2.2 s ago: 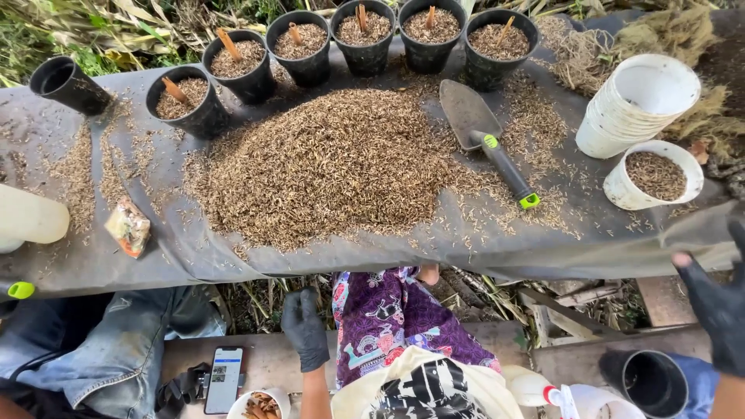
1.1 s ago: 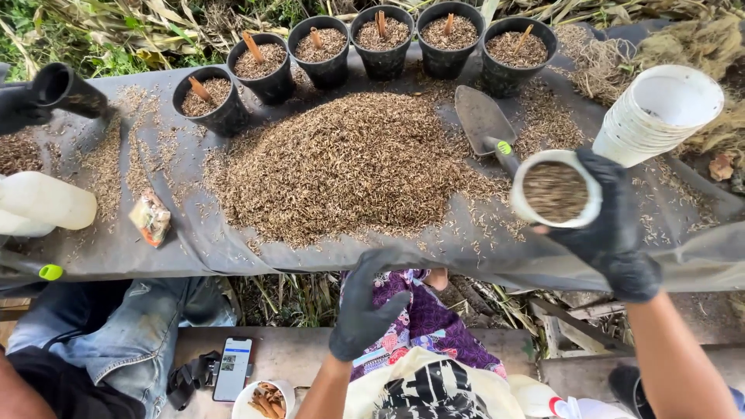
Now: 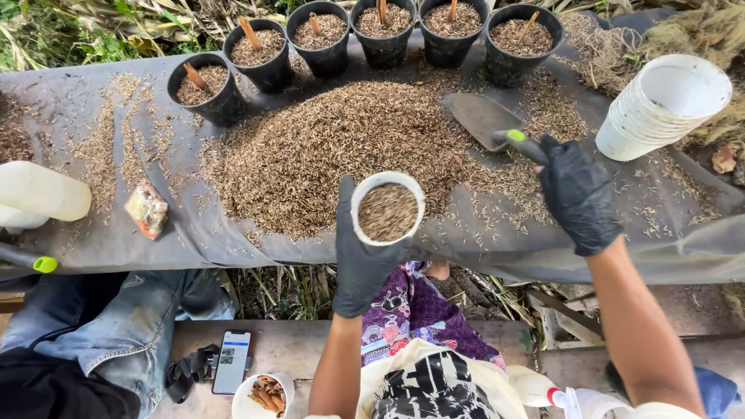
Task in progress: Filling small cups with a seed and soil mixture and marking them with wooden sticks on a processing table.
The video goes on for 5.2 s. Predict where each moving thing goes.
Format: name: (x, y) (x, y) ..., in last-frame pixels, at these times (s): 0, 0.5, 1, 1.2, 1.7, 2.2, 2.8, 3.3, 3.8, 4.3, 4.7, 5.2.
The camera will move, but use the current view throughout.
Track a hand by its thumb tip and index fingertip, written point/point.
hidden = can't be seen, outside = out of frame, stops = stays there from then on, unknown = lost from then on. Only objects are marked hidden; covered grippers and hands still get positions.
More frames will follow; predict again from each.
white plastic cup of seed and soil mixture: (388, 209) (325, 242) (357, 245) (366, 240) (405, 221) (430, 194) (440, 170) (445, 175) (462, 184) (473, 180) stops
garden trowel with black and green handle: (511, 135) (584, 200) (473, 165) (493, 167) (536, 162) (551, 162) (537, 157) (569, 152) (552, 148) stops
left hand: (415, 243)/(346, 179) (348, 264)/(276, 218) (374, 270)/(311, 218) (384, 264)/(325, 211) (420, 249)/(366, 185) (457, 223)/(387, 157) (468, 191)/(396, 136) (463, 199)/(402, 141) (478, 211)/(424, 144) (491, 217)/(445, 144) (494, 205)/(443, 144) (497, 206)/(444, 144)
right hand: (537, 163)/(544, 139) (651, 221)/(632, 182) (521, 183)/(505, 155) (539, 189)/(522, 158) (586, 186)/(579, 156) (607, 184)/(602, 150) (610, 178)/(588, 141) (611, 185)/(618, 156) (581, 171)/(586, 160) (561, 178)/(584, 142) (529, 194)/(532, 131) (504, 190)/(517, 145)

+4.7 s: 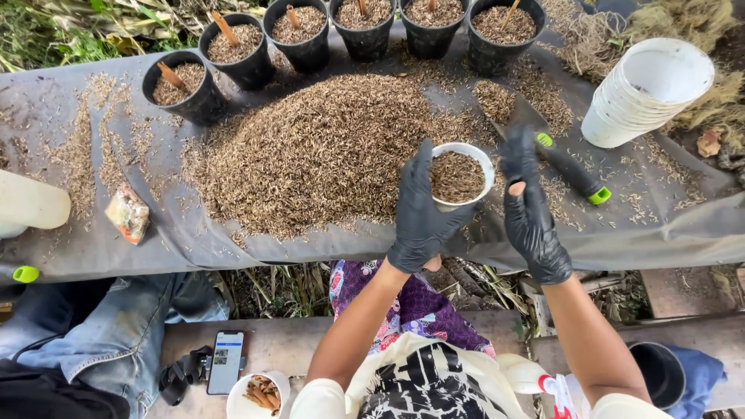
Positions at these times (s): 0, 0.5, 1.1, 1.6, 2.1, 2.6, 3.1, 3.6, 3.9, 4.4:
white plastic cup of seed and soil mixture: (460, 175) (459, 173) (462, 180) (462, 180) (468, 186) (460, 183) (468, 183) (468, 189) (468, 189) (462, 186)
left hand: (479, 199)/(426, 139) (482, 200)/(426, 139) (477, 201)/(431, 149) (484, 203)/(437, 146) (482, 211)/(440, 147) (481, 209)/(435, 147) (485, 208)/(441, 151) (484, 214)/(443, 153) (487, 216)/(442, 149) (369, 280)/(338, 246)
right hand: (510, 190)/(514, 123) (486, 185)/(500, 138) (516, 213)/(521, 147) (515, 208)/(502, 148) (500, 203)/(499, 158) (518, 201)/(508, 161) (507, 200)/(509, 152) (503, 196)/(498, 158) (494, 198)/(492, 161) (501, 193)/(493, 163)

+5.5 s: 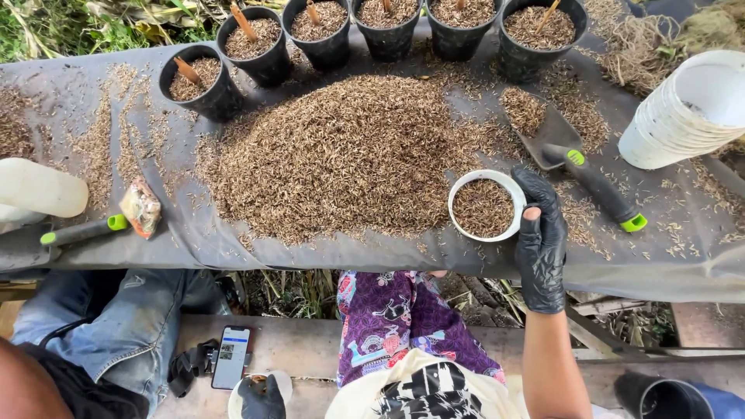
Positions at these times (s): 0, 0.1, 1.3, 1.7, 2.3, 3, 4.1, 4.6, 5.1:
orange-brown wooden stick: hidden hidden hidden (228, 397) (279, 263) (338, 257) (380, 274) (383, 281) (438, 274)
right hand: (532, 209)/(519, 179) (534, 209)/(519, 179) (532, 204)/(519, 177) (533, 205)/(517, 178) (533, 210)/(517, 177) (530, 212)/(518, 179) (399, 273)/(395, 257) (388, 283)/(387, 271) (419, 275)/(423, 266)

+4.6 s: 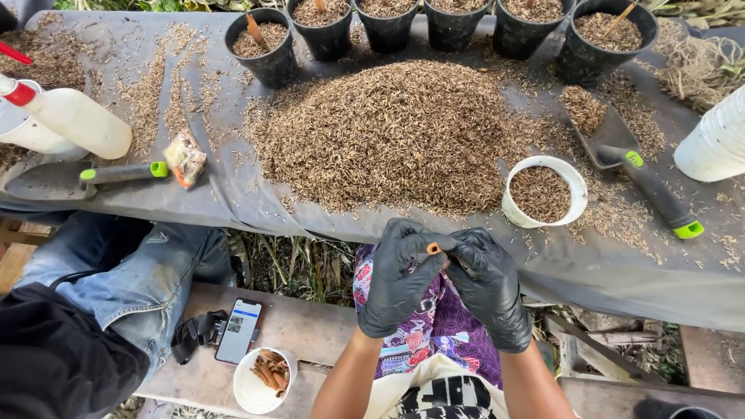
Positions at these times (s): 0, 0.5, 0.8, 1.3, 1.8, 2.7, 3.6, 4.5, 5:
orange-brown wooden stick: (438, 250) (493, 251) (642, 204) (593, 181) (586, 183) (579, 180) (575, 178) (570, 177) (564, 182)
left hand: (449, 252)/(447, 239) (451, 268)/(438, 231) (462, 268)/(460, 237) (490, 274)/(483, 234) (562, 240)/(529, 161) (555, 225)/(534, 165) (552, 222)/(534, 166) (555, 221)/(538, 171) (555, 222)/(538, 172)
right hand: (438, 256)/(441, 243) (472, 251)/(478, 242) (632, 205)/(636, 194) (584, 181)/(597, 161) (574, 179)/(579, 170) (566, 175)/(571, 167) (551, 179)/(562, 170) (550, 179)/(556, 172) (546, 183)/(552, 175)

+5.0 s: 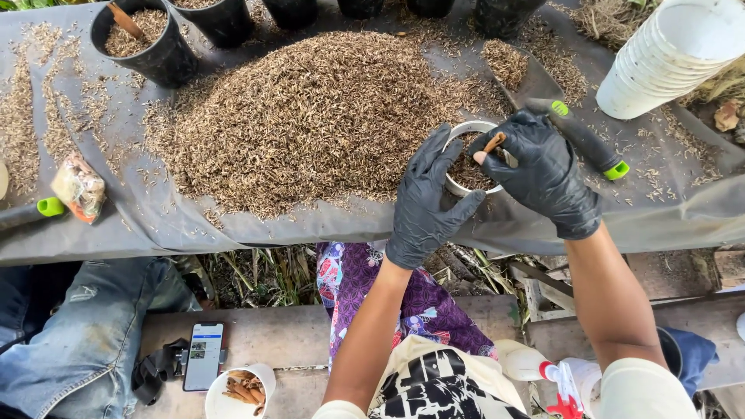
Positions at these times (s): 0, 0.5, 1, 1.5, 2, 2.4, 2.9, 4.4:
garden trowel with black and green handle: (554, 107) (554, 107) (554, 107) (554, 107) (554, 107) (556, 108) (571, 113) (605, 144)
orange-brown wooden stick: (490, 147) (489, 142) (491, 145) (488, 140) (486, 142) (486, 142) (486, 142) (465, 132)
left hand: (488, 189)/(463, 140) (488, 189)/(463, 139) (486, 192)/(463, 141) (486, 191)/(463, 141) (483, 195)/(460, 141) (483, 195)/(456, 141) (482, 191)/(461, 154) (498, 177)/(444, 109)
right hand: (475, 149)/(479, 141) (474, 147)/(483, 138) (476, 150)/(485, 143) (475, 144)/(482, 133) (533, 135)/(536, 111) (565, 140)/(579, 111) (597, 142)/(606, 110) (644, 191)/(659, 146)

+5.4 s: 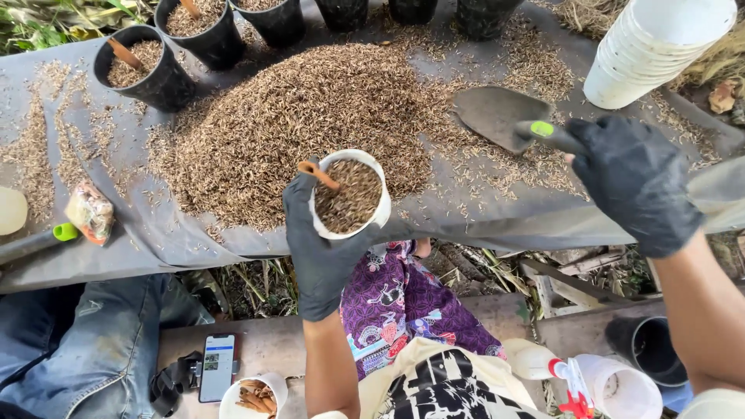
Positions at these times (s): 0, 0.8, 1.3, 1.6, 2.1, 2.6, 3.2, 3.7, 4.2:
white plastic cup of seed and soil mixture: (350, 194) (403, 175) (452, 131) (450, 129) (455, 136) (456, 136) (459, 133) (458, 126) (458, 134)
garden trowel with black and green handle: (536, 128) (535, 115) (567, 120) (562, 121) (580, 120) (578, 114) (576, 112) (578, 87) (534, 114)
orange-brown wooden stick: (321, 177) (391, 153) (445, 108) (443, 110) (448, 111) (446, 117) (450, 120) (443, 117) (453, 120)
left hand: (380, 219)/(318, 167) (434, 201)/(371, 140) (486, 148)/(417, 97) (484, 144)/(421, 95) (484, 153)/(425, 98) (488, 164)/(415, 99) (481, 158)/(422, 98) (483, 155)/(416, 90) (482, 159)/(426, 93)
right hand: (568, 143)/(570, 135) (581, 147)/(575, 110) (627, 158)/(622, 108) (625, 157)/(617, 107) (633, 153)/(631, 108) (631, 143)/(631, 101) (637, 146)/(633, 95) (612, 124)/(624, 79) (582, 140)/(577, 117)

